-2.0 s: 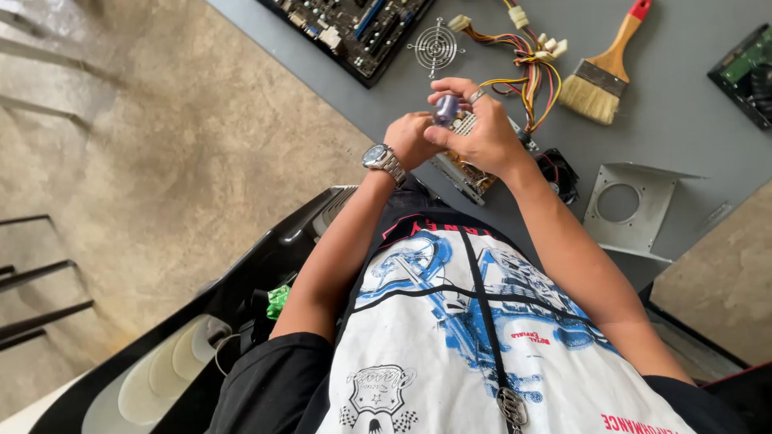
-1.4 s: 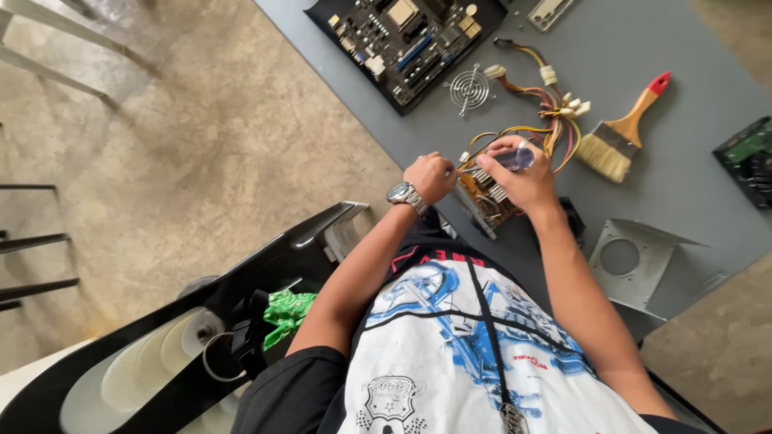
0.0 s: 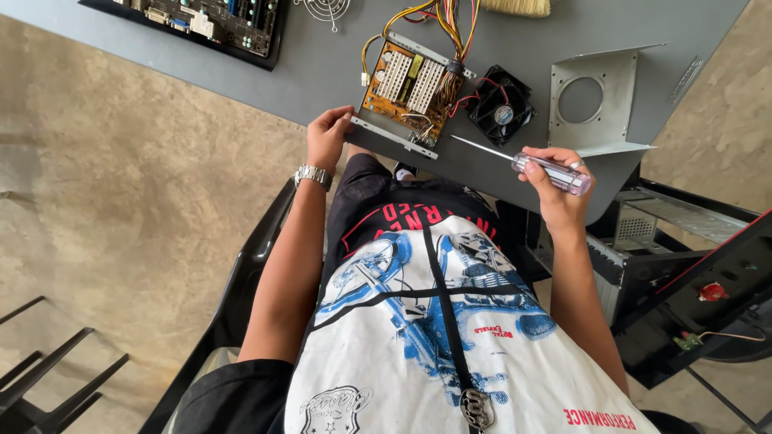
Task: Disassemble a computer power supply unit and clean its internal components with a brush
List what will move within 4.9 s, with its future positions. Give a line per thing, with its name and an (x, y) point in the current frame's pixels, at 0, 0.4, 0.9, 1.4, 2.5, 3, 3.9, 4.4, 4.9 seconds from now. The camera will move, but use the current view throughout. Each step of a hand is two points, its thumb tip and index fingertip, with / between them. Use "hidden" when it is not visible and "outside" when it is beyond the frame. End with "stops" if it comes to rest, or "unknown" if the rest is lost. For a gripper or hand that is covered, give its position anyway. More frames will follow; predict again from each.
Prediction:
clear-handled screwdriver: (521, 163) (510, 160) (507, 166) (512, 168) (492, 88) (501, 119) (458, 154) (454, 128) (442, 141)
left hand: (347, 115)/(351, 108) (348, 116)/(351, 108) (347, 114)/(354, 106) (451, 142)/(454, 139) (451, 121)/(453, 112) (441, 130)/(432, 136) (464, 139)/(446, 159) (442, 135)/(424, 133) (445, 133)/(436, 134)
right hand: (527, 160)/(538, 157) (517, 158)/(529, 154) (517, 166)/(525, 163) (524, 170)/(529, 165) (462, 96)/(480, 88) (468, 124)/(484, 112) (427, 174)/(463, 182) (429, 144)/(436, 111) (455, 148)/(445, 126)

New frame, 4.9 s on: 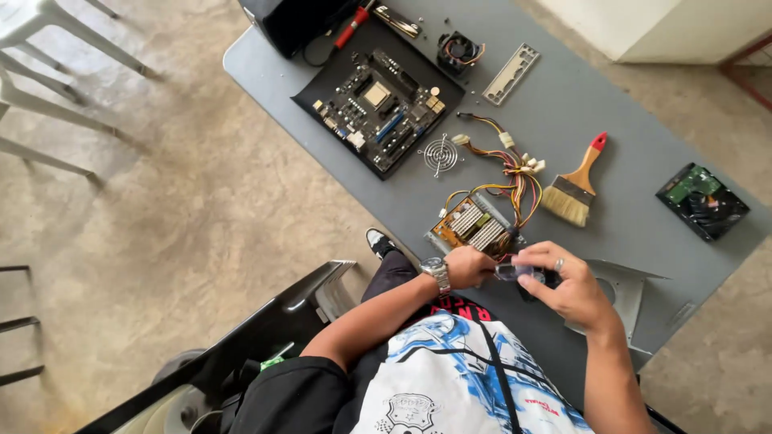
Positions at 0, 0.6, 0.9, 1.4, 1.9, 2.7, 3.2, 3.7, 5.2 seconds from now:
clear-handled screwdriver: (509, 271) (507, 284) (506, 278) (514, 287) (516, 274) (496, 273) (525, 269) (536, 275) (607, 282)
left hand: (494, 276)/(487, 274) (492, 283)/(490, 280) (492, 281)/(488, 276) (499, 287)/(496, 283) (492, 283)/(499, 275) (504, 279)/(505, 270) (498, 269)/(494, 266) (491, 275)/(489, 273) (429, 204)/(427, 201)
right hand: (517, 280)/(515, 262) (518, 300)/(511, 274) (511, 288)/(518, 273) (546, 264)/(527, 269) (531, 274)/(535, 253) (517, 299)/(538, 257) (536, 282)/(545, 254) (519, 274)/(529, 260) (626, 286)/(638, 292)

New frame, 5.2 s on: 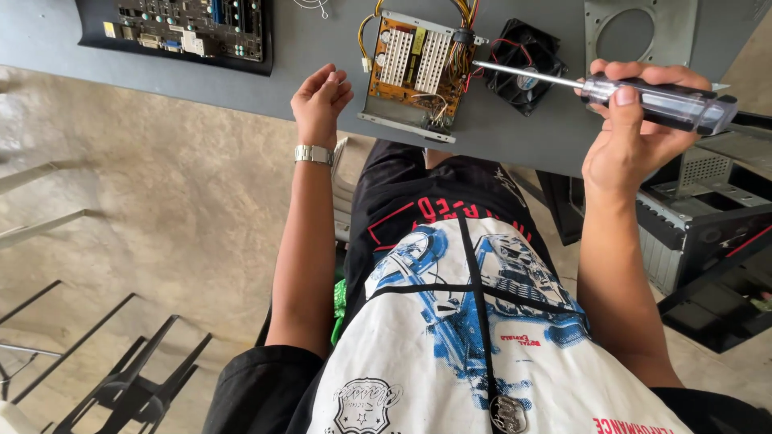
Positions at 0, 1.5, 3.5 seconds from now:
clear-handled screwdriver: (597, 89) (379, 29) (408, 39)
left hand: (333, 75)/(333, 68) (337, 50)/(338, 46) outside
right hand: (629, 85)/(653, 79) (379, 33)/(401, 21) (420, 54)/(429, 36)

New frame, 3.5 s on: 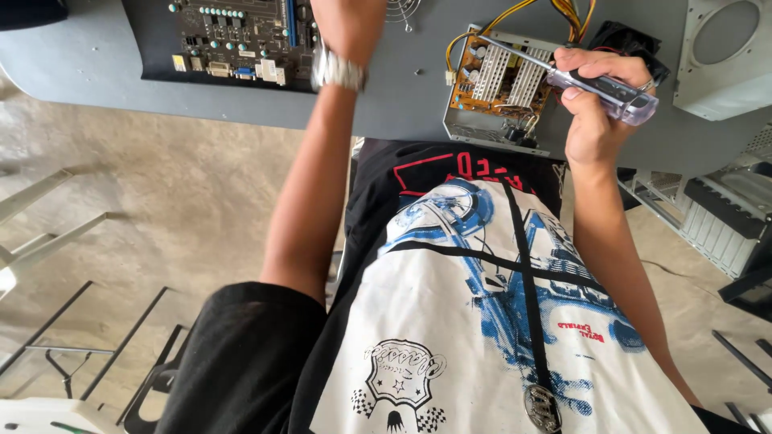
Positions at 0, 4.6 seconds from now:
left hand: outside/(382, 6) (495, 49)/(479, 62)

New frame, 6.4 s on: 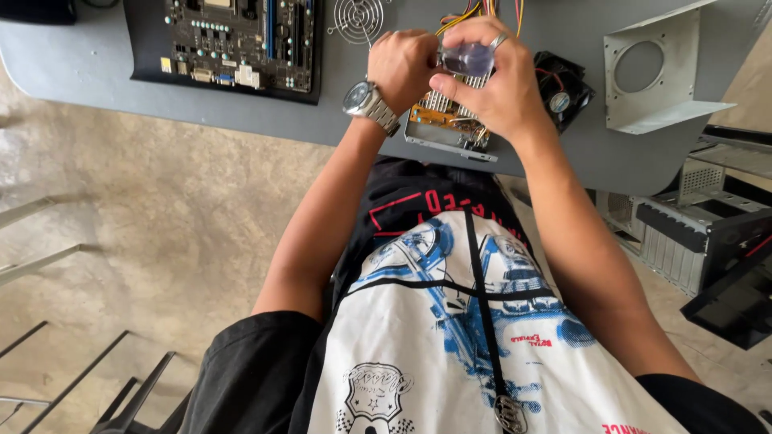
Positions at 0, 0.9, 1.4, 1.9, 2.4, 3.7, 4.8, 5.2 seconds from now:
clear-handled screwdriver: (458, 59) (466, 62) (503, 69) (493, 89) (581, 157) (624, 134) (631, 157) (635, 164)
left hand: (436, 65)/(425, 64) (430, 75)/(410, 86) (390, 110)/(388, 108) (380, 100)/(360, 68) (387, 87)/(382, 85) (492, 137)/(500, 134) (518, 173)/(518, 189) (490, 175)/(496, 182)
right hand: (432, 80)/(448, 42) (444, 67)/(452, 54) (519, 53)/(514, 56) (526, 67)/(512, 72) (643, 146)/(609, 146) (696, 110)/(651, 117) (629, 156)/(624, 149) (649, 159)/(642, 155)

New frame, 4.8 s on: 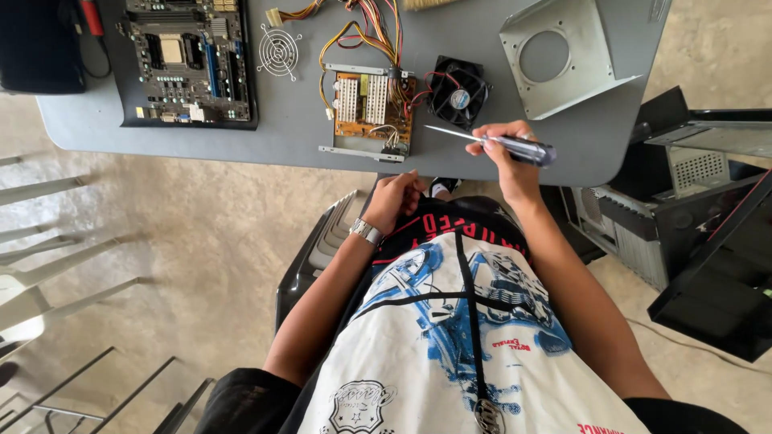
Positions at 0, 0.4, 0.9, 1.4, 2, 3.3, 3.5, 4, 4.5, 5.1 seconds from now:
clear-handled screwdriver: (495, 142) (499, 148) (414, 148) (295, 139) (369, 121) (391, 183) (399, 179) (419, 175) (528, 174) (580, 150)
left hand: (416, 174)/(422, 189) (393, 178)/(404, 185) (351, 147)/(372, 162) (344, 142)/(345, 160) (302, 121)/(305, 129) (248, 54)/(249, 27) (197, 21)/outside (337, 129)/(339, 122) (350, 109)/(342, 86) (355, 118)/(329, 100)
right hand: (487, 141)/(490, 136) (506, 141)/(506, 139) (432, 128)/(426, 132) (283, 138)/(290, 129) (354, 122)/(364, 115) (375, 177)/(381, 173) (385, 170)/(391, 164) (400, 162)/(408, 164) (507, 158)/(531, 156) (583, 129)/(597, 133)

